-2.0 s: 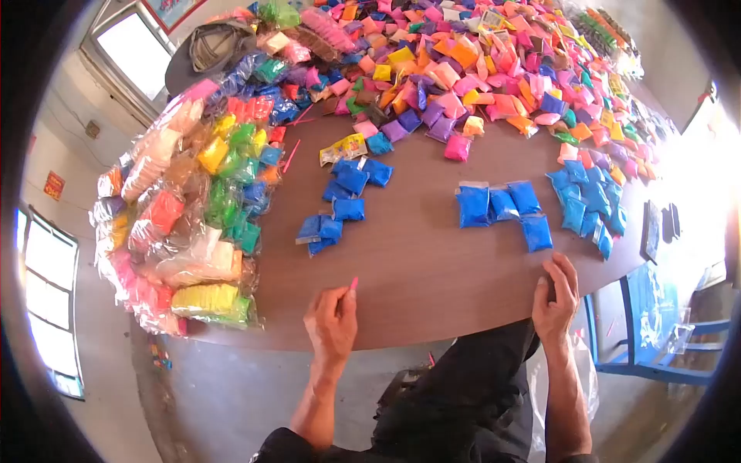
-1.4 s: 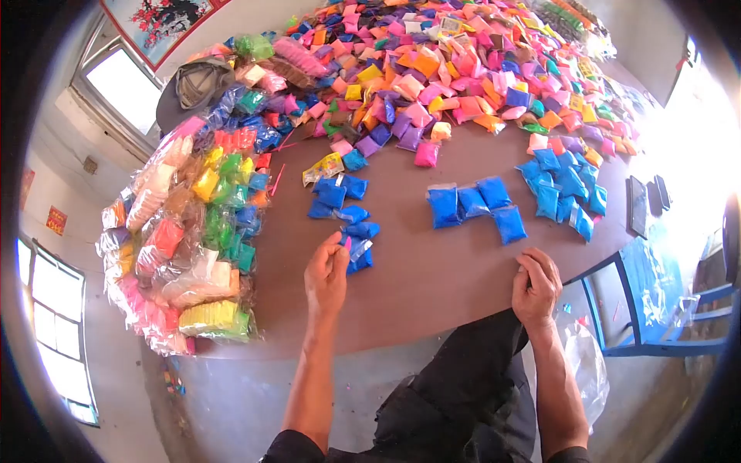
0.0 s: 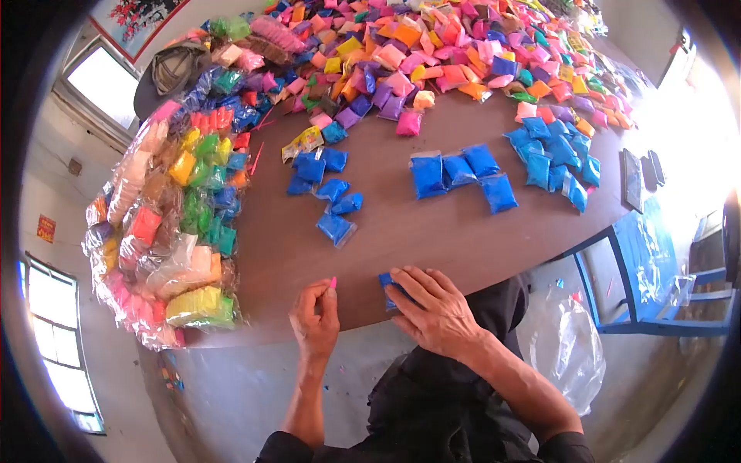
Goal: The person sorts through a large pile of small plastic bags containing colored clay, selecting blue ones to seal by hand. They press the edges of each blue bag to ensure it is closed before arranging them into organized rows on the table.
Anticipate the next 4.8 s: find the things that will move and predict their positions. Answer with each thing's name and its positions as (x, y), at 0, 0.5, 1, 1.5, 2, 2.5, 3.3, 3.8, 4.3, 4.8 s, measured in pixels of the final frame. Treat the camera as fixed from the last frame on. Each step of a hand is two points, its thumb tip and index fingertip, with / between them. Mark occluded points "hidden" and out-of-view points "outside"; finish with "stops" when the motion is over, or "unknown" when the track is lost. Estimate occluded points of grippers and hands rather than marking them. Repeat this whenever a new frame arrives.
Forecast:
small pink stick tool: (333, 284) (334, 280) (335, 281) (336, 282) (337, 282) (338, 282) (381, 288) (394, 288) (411, 271) (396, 255)
blue clay bag: (390, 289) (395, 294) (393, 293) (394, 301) (405, 281) (405, 282) (405, 286) (403, 286) (406, 287) (400, 286)
left hand: (329, 289)/(327, 290) (333, 288)/(330, 287) (332, 287)/(329, 287) (335, 288)/(332, 287) (335, 289)/(330, 288) (335, 289)/(331, 289) (376, 297)/(373, 298) (386, 292)/(382, 295) (406, 274)/(396, 279) (391, 259)/(384, 264)
right hand: (400, 318)/(391, 290) (394, 329)/(387, 292) (388, 331)/(383, 280) (388, 334)/(386, 284) (397, 330)/(392, 281) (396, 331)/(391, 284) (412, 322)/(402, 297) (418, 321)/(403, 300) stops

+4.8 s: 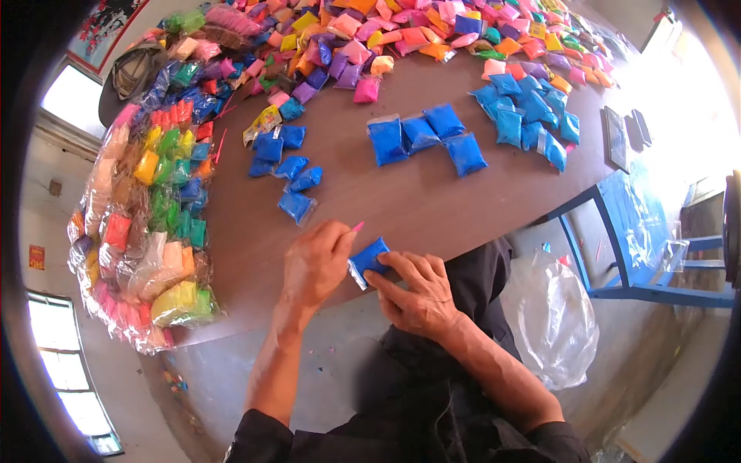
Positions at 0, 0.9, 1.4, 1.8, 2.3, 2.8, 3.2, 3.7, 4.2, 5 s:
small pink stick tool: (357, 228) (346, 249) (350, 242) (333, 263) (342, 271) (346, 246) (336, 234) (359, 252) (354, 249) (347, 245)
blue clay bag: (369, 260) (365, 261) (364, 259) (362, 258) (363, 259) (362, 259) (361, 261) (381, 250) (388, 251) (392, 250)
left hand: (351, 233)/(345, 239) (340, 256)/(338, 255) (345, 249)/(341, 247) (331, 272)/(328, 270) (337, 274)/(335, 275) (343, 254)/(340, 252) (329, 239)/(327, 236) (356, 259)/(354, 256) (366, 251)/(361, 249) (344, 250)/(340, 253)
right hand: (388, 295)/(370, 276) (372, 287)/(359, 270) (368, 285)/(359, 270) (365, 282)/(356, 271) (366, 283)/(356, 270) (363, 283)/(354, 271) (365, 281)/(356, 267) (379, 254)/(384, 241) (381, 247)/(387, 238) (392, 246)/(396, 233)

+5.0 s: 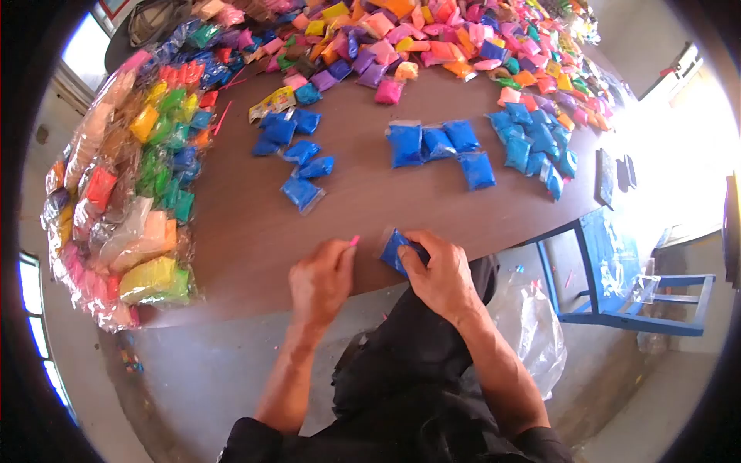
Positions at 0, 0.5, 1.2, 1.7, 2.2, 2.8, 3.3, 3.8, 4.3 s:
small pink stick tool: (354, 241) (323, 246) (322, 246) (321, 245) (296, 186) (329, 250) (322, 248) (327, 247) (349, 239)
blue clay bag: (398, 251) (437, 194) (442, 180) stops
blue clay bag: (302, 193) (302, 193) (302, 193) (302, 193) (306, 197) (357, 256) stops
left hand: (350, 246)/(345, 248) (320, 255)/(317, 252) (321, 254)/(317, 251) (319, 253)/(315, 250) (300, 191)/(288, 182) (334, 260)/(326, 253) (318, 255)/(315, 253) (321, 254)/(317, 258) (344, 242)/(333, 248)
right hand: (404, 247)/(407, 235) (430, 210)/(438, 189) (438, 206)/(442, 187) (438, 205)/(443, 188) (444, 207)/(446, 195) (364, 288)/(360, 274) (358, 283)/(355, 269) stops

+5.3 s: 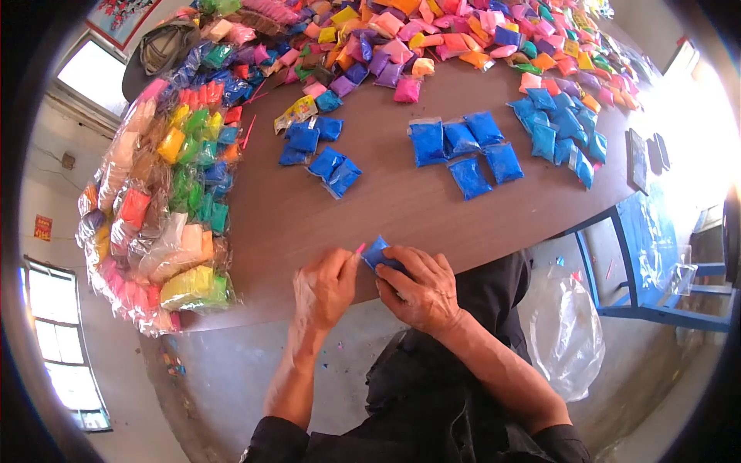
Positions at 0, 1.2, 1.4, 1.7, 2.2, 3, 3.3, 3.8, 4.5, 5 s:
small pink stick tool: (360, 249) (368, 262) (360, 256) (367, 258) (345, 256) (367, 267) (367, 264) (364, 251) (367, 244) (387, 260)
blue clay bag: (379, 255) (377, 261) (375, 262) (379, 262) (376, 263) (381, 266) (379, 265) (376, 268) (376, 267) (385, 274)
left hand: (356, 255)/(351, 263) (362, 270)/(358, 275) (354, 263)/(348, 270) (358, 263)/(351, 272) (343, 263)/(336, 271) (364, 273)/(361, 273) (361, 269)/(356, 272) (360, 256)/(354, 257) (366, 249)/(360, 248) (381, 259)/(372, 261)
right hand: (385, 282)/(383, 270) (388, 268)/(382, 255) (385, 269)/(384, 258) (384, 272)/(385, 261) (383, 274)/(388, 264) (389, 287)/(380, 261) (389, 291)/(375, 271) stops

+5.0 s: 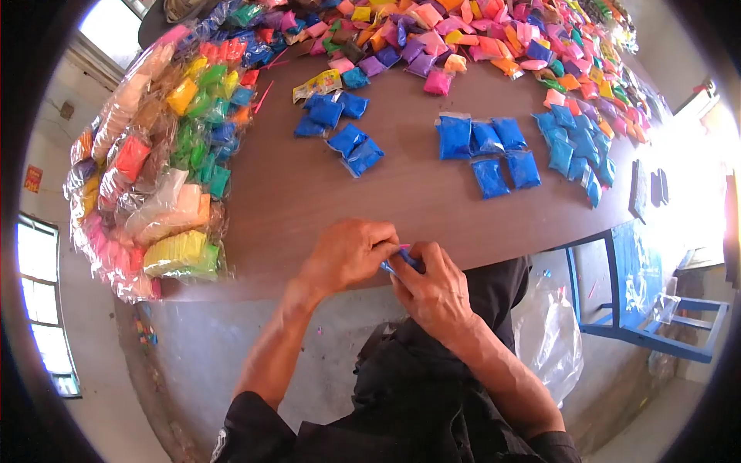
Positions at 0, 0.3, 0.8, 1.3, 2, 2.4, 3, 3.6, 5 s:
small pink stick tool: (403, 247) (386, 234) (370, 262) (352, 247) (338, 249) (321, 241) stops
blue clay bag: (399, 260) (393, 255) (393, 256) (394, 257) (421, 239) (421, 234) (420, 232) (443, 224) (490, 173)
left hand: (398, 245)/(387, 246) (383, 233)/(374, 234) (363, 264)/(358, 267) (351, 253)/(347, 257) (332, 257)/(329, 258) (319, 248)/(316, 248) stops
right hand: (400, 277)/(393, 256) (398, 275)/(394, 256) (399, 279)/(395, 260) (395, 283)/(395, 261) (418, 273)/(427, 233) (401, 290)/(412, 237) (397, 289)/(409, 238) (439, 258)/(439, 235) (492, 205)/(488, 176)

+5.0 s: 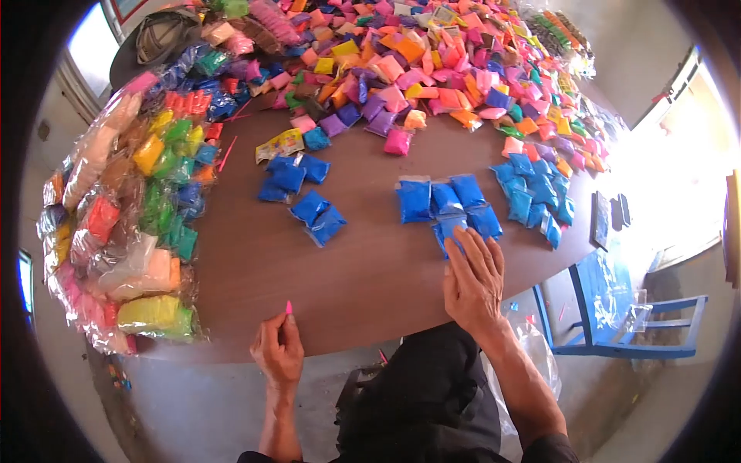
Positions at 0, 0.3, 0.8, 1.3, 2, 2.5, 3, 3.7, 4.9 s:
small pink stick tool: (288, 308) (288, 309) (287, 310) (289, 308) (348, 310) (359, 307) (362, 304) (345, 279) hidden
blue clay bag: (326, 226) (326, 226) (324, 237) (349, 300) (355, 305) stops
left hand: (289, 316)/(285, 317) (288, 317)/(285, 316) (289, 318)/(285, 316) (288, 316)/(284, 314) (341, 318)/(338, 318) (351, 313)/(343, 317) (353, 306)/(344, 311) (341, 280)/(333, 285) (320, 309)/(313, 318)
right hand: (453, 267)/(448, 241) (378, 275)/(370, 255) (350, 253)/(338, 236) (364, 330)/(357, 311) (371, 331)/(362, 319) (368, 335)/(364, 319) (367, 335)/(363, 318) (370, 332)/(366, 320) (372, 334)/(370, 321)

